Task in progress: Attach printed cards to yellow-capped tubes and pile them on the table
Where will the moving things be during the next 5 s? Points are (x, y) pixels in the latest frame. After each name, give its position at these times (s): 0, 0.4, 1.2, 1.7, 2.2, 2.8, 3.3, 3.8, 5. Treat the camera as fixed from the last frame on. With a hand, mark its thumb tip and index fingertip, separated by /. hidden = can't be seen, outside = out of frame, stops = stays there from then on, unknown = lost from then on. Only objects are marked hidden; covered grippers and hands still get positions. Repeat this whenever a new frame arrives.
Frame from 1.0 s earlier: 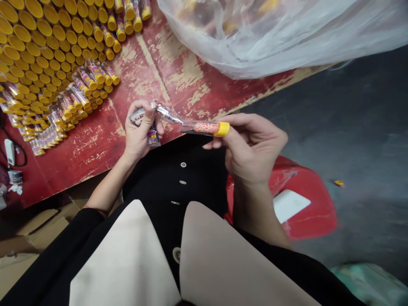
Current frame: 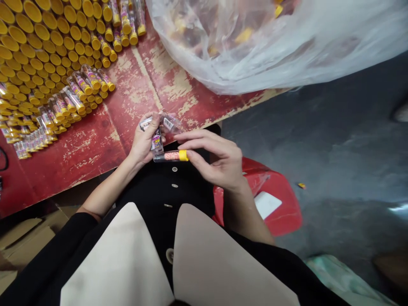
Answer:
bunch of printed label sleeves: (154, 134) (152, 132) (161, 139) (165, 144) (158, 142) (95, 161) (128, 130) (126, 114) (133, 123)
yellow-capped tube: (171, 156) (203, 132) (177, 126) (181, 126) (170, 123) (67, 109) hidden hidden hidden
yellow-capped tube: hidden hidden hidden hidden hidden hidden hidden (163, 93) (169, 118)
left hand: (160, 109)/(159, 117) (156, 107)/(154, 112) (173, 118)/(166, 104) (178, 119)/(172, 110) (166, 118)/(159, 106) (90, 149)/(87, 147) (131, 104)/(131, 116) (134, 90)/(130, 99) (134, 98)/(133, 102)
right hand: (186, 155)/(179, 152) (215, 132)/(214, 127) (186, 142)/(192, 128) (192, 136)/(191, 125) (182, 136)/(180, 125) (81, 119)/(71, 113) outside (147, 104)/(154, 90) (165, 125)/(163, 111)

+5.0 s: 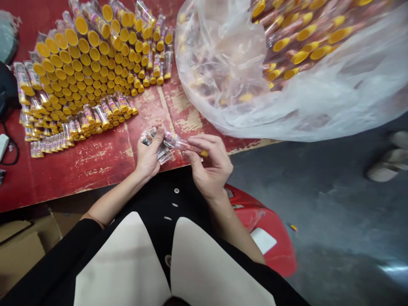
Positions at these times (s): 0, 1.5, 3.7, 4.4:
bunch of printed label sleeves: (157, 144) (173, 158) (164, 145) (171, 144)
yellow-capped tube: hidden hidden outside (218, 136)
left hand: (166, 127)/(159, 127) (194, 153)/(185, 152) (178, 126)/(167, 135) (179, 119)/(174, 132)
right hand: (186, 152)/(187, 141) (197, 153)/(195, 143) outside/(293, 15) (205, 139)/(205, 125)

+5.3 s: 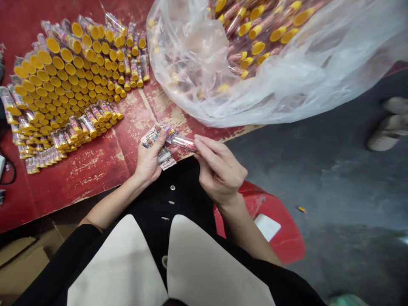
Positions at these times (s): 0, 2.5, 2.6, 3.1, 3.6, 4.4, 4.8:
bunch of printed label sleeves: (159, 148) (142, 160) (152, 151) (159, 125) (155, 131) (149, 145) (157, 145)
yellow-capped tube: hidden hidden (243, 22) (177, 126) (229, 56) (182, 134) (194, 137)
large plastic bag of tubes: (265, 53) (265, 53) (265, 53) (289, 17) outside (251, 50) (251, 50)
left hand: (169, 128)/(165, 130) (152, 144)/(149, 146) (164, 133)/(158, 138) (157, 112)/(153, 113) (169, 95)/(178, 89) (155, 127)/(149, 125) (165, 126)/(162, 132)
right hand: (196, 159)/(192, 142) (219, 31)/(226, 35) (240, 33)/(243, 30) (196, 99)/(195, 87) (223, 56)/(214, 52) (161, 133)/(167, 130) (172, 135)/(176, 127)

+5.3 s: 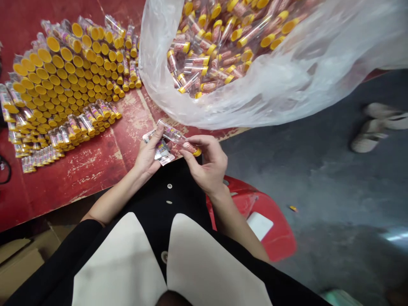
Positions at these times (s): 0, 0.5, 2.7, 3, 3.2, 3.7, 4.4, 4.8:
bunch of printed label sleeves: (159, 146) (161, 153) (143, 145) (142, 143) (144, 146) (148, 150) (152, 157) (133, 159)
yellow-capped tube: (186, 144) (177, 139) hidden hidden hidden hidden hidden hidden
yellow-capped tube: hidden hidden (173, 139) (178, 133) (173, 143) (172, 144) (166, 143) (142, 143)
left hand: (164, 122)/(162, 132) (175, 134)/(168, 129) (150, 129)/(142, 128) (146, 122)/(140, 128) (146, 121)/(144, 131) (162, 134)/(150, 131) (170, 147)/(157, 128) (147, 148)/(135, 130)
right hand: (183, 152)/(189, 141) (190, 154)/(189, 133) (153, 135)/(158, 134) (169, 138)/(168, 123) (172, 151)/(176, 134) (181, 160)/(178, 141) (173, 151)/(172, 143) (149, 149)/(147, 143)

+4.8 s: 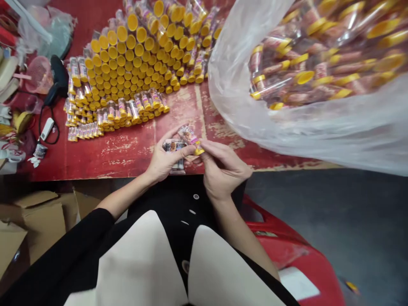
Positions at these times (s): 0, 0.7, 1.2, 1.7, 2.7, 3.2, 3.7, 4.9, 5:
bunch of printed label sleeves: (175, 155) (132, 123) (180, 153) (169, 157) (193, 147) (199, 154) stops
yellow-capped tube: hidden hidden (227, 158) (209, 148) (275, 151) (250, 154) (241, 169) (270, 157) (268, 156)
left hand: (199, 148)/(187, 124) (138, 99)/(142, 98) (190, 141)/(183, 143) (180, 138)/(182, 145) (205, 125)/(200, 137) (209, 133)/(211, 139) (217, 142)/(213, 142) (209, 138)/(208, 144) (210, 139)/(209, 144)

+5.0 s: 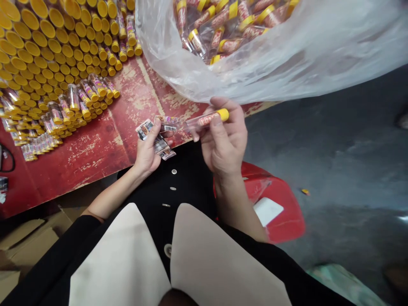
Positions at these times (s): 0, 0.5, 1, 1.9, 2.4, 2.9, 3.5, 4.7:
bunch of printed label sleeves: (156, 140) (152, 139) (153, 144) (95, 139) (135, 129) (137, 131) (142, 133) (148, 134)
yellow-capped tube: (207, 120) (175, 135) (168, 131) hidden hidden hidden hidden hidden
yellow-capped tube: hidden hidden hidden hidden (164, 111) (164, 122) (186, 112) (166, 126)
left hand: (159, 119)/(161, 124) (166, 123)/(162, 125) (171, 134)/(166, 134) (88, 115)/(97, 118) (135, 106)/(135, 113) (127, 101)/(136, 113) (136, 102)/(141, 118) (164, 123)/(156, 123)
right hand: (212, 121)/(209, 100) (184, 148)/(181, 125) (178, 137)/(176, 135) outside/(217, 5) (136, 113)/(143, 113) (159, 128)/(163, 104) (174, 123)/(169, 112) (181, 139)/(173, 124)

